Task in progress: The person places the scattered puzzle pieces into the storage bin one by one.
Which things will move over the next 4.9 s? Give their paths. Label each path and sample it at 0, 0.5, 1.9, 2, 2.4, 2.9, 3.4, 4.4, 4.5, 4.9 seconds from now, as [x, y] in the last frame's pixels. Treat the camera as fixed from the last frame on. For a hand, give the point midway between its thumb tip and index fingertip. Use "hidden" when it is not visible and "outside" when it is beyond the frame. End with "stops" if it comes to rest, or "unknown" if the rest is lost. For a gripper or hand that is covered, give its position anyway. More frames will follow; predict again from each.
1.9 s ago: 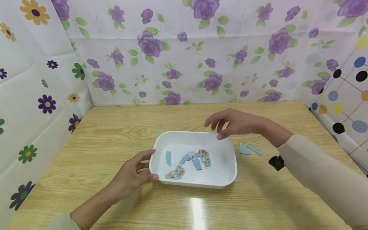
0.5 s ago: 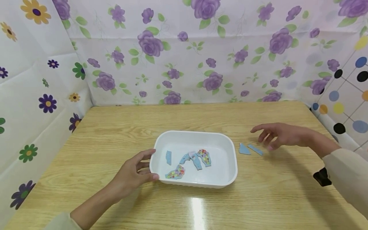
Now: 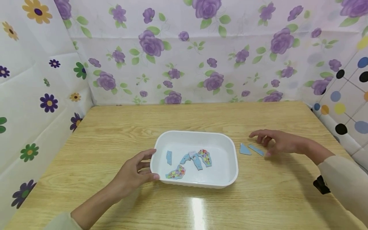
narrow light blue strip piece: [256, 150] [256, 150] [259, 148] [260, 148] [259, 143] [255, 141] [245, 141] [219, 152] [217, 155] [208, 166]
right hand: [252, 145] [250, 149] [253, 147] [254, 146] [253, 143] [249, 140] [239, 140] [215, 153] [213, 155] [205, 167]

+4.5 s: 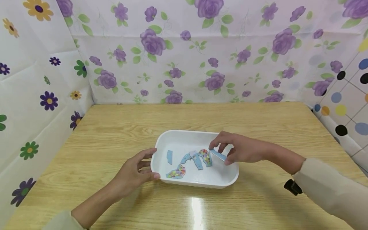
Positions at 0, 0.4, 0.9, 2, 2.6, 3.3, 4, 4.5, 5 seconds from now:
narrow light blue strip piece: [219, 155] [209, 166] [198, 176] stops
right hand: [214, 155] [206, 167] [196, 176] [202, 155] [215, 146] [232, 135] [242, 142] [242, 146] [243, 149]

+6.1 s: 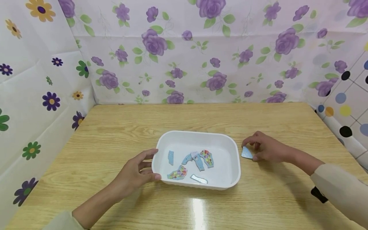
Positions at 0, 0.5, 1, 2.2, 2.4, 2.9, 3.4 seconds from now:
triangular light blue piece: [246, 153] [250, 147] [247, 140] [214, 162] [214, 166] [217, 180] [217, 180]
right hand: [243, 152] [247, 144] [245, 137] [213, 157] [213, 162] [211, 168] [212, 160]

